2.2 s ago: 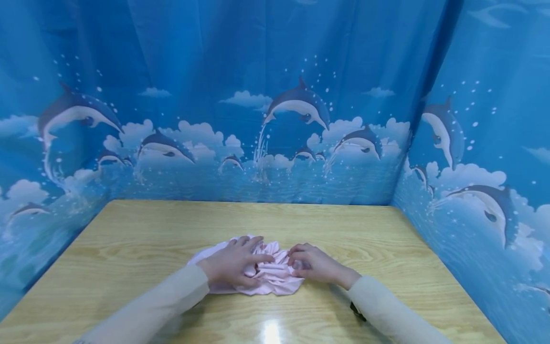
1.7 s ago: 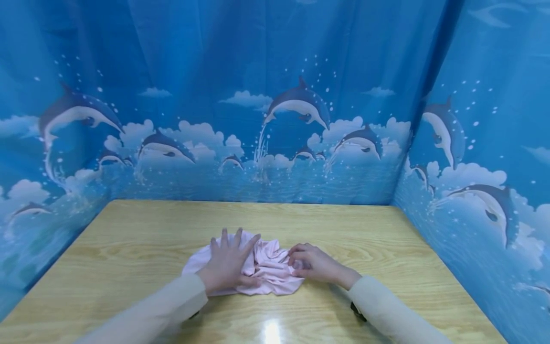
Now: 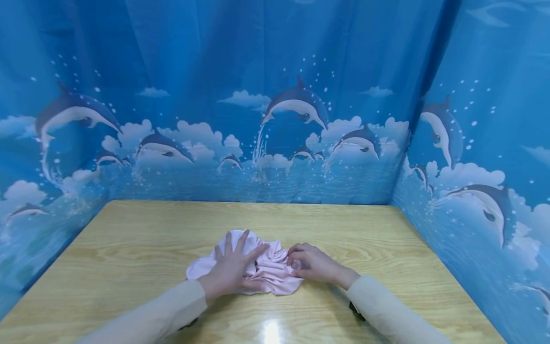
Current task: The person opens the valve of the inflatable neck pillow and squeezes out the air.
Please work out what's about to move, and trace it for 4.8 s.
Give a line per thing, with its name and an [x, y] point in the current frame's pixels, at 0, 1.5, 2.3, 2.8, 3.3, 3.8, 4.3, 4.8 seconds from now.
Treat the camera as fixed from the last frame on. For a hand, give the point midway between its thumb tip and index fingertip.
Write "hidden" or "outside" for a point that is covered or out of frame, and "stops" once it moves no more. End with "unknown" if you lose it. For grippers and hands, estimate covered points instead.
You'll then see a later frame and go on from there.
left hand: [267, 267] [269, 266] [269, 271] [267, 275] [267, 271] [258, 259] [251, 257] [244, 252]

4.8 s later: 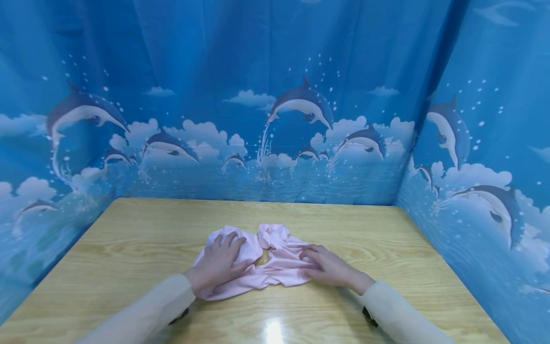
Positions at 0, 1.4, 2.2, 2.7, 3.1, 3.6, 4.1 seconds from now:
left hand: [248, 251] [239, 257] [237, 264] [233, 271] [223, 266] [215, 270] [221, 263]

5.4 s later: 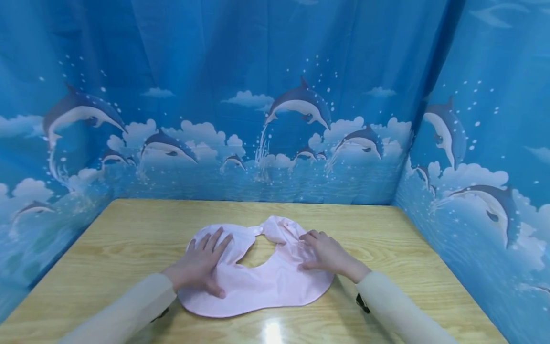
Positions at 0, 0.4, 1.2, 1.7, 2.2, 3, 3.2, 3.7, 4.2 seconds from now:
right hand: [299, 254] [293, 242] [299, 234] [311, 221] [307, 226] [298, 255] [300, 256] [305, 257] unknown

